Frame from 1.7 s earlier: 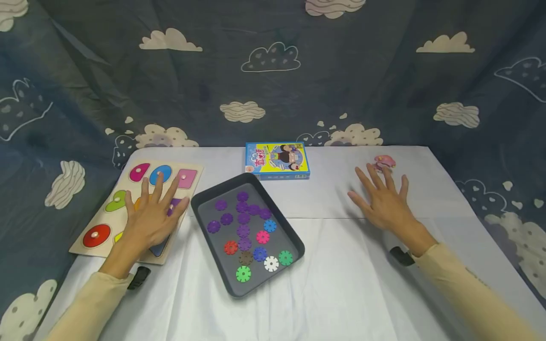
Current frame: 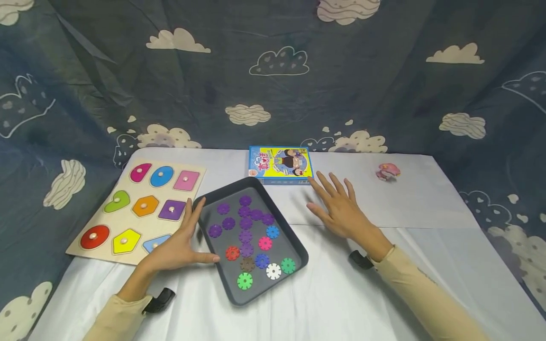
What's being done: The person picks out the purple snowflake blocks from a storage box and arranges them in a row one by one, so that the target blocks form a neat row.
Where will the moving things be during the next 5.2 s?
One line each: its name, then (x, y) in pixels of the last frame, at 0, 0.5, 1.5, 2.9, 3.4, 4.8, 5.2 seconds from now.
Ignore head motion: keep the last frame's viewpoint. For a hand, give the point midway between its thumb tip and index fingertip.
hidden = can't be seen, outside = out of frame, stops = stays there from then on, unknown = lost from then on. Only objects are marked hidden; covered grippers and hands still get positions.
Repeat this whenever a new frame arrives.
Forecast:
purple snowflake block: (245, 201) (245, 201) (245, 201) (245, 200) (245, 201) (255, 188) (272, 187)

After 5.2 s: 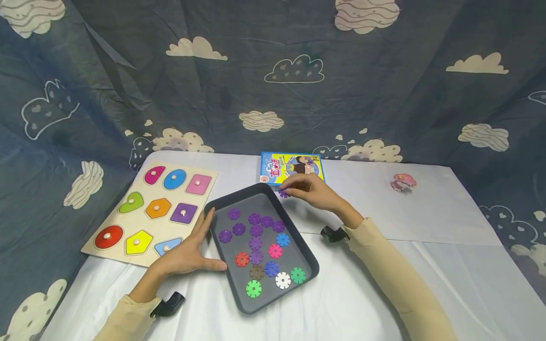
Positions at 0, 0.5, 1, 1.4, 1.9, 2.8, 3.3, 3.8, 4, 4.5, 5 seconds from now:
purple snowflake block: (283, 193) (294, 198) (299, 206) (298, 207) stops
right hand: (290, 190) (303, 197) (309, 202) (308, 205) (307, 205) (307, 206) (308, 202) (302, 197) (294, 199) (273, 201) (262, 212)

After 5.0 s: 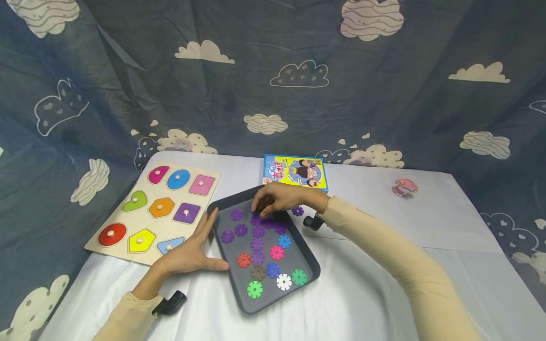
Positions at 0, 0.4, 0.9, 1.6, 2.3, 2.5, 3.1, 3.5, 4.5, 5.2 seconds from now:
purple snowflake block: (256, 220) (257, 221) (258, 221) (259, 221) (259, 215) (259, 208) (273, 199) (292, 197) (309, 207) (310, 209)
right hand: (265, 214) (264, 218) (265, 222) (267, 222) (264, 215) (265, 210) (280, 198) (298, 196) (317, 206) (317, 209)

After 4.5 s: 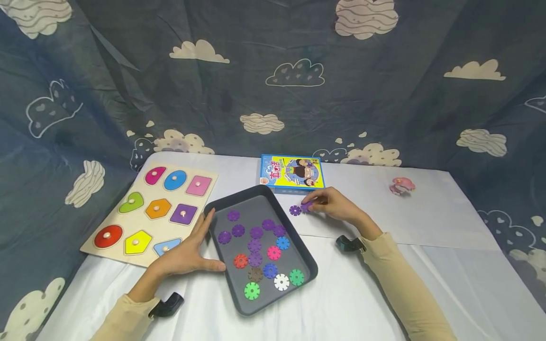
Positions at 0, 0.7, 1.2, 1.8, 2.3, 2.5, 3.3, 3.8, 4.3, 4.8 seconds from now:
right hand: (314, 206) (314, 208) (315, 209) (316, 210) (315, 210) (315, 210) (316, 208) (309, 205) (299, 210) (285, 215)

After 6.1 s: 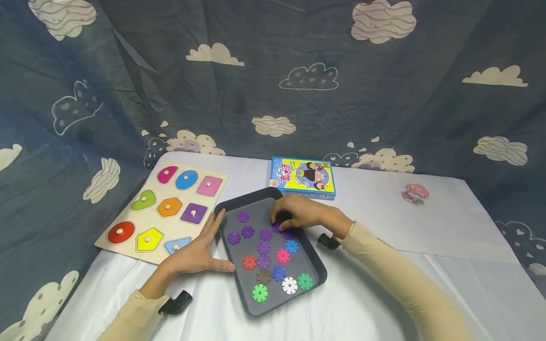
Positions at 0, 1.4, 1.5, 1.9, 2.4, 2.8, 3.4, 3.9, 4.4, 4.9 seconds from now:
purple snowflake block: (277, 227) (277, 228) (277, 228) (276, 228) (282, 221) (293, 219) (308, 215) (323, 215) (328, 214) (330, 214)
right hand: (283, 225) (284, 229) (284, 230) (284, 228) (289, 221) (300, 220) (315, 216) (329, 216) (337, 215) (337, 216)

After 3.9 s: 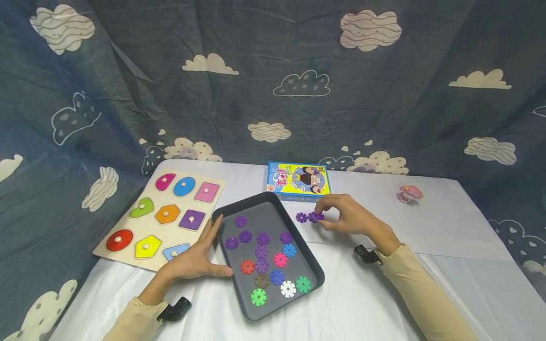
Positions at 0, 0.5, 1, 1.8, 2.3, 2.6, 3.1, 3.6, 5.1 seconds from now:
right hand: (324, 218) (332, 218) (333, 218) (332, 219) (332, 218) (333, 219) (332, 219) (332, 218) (292, 227)

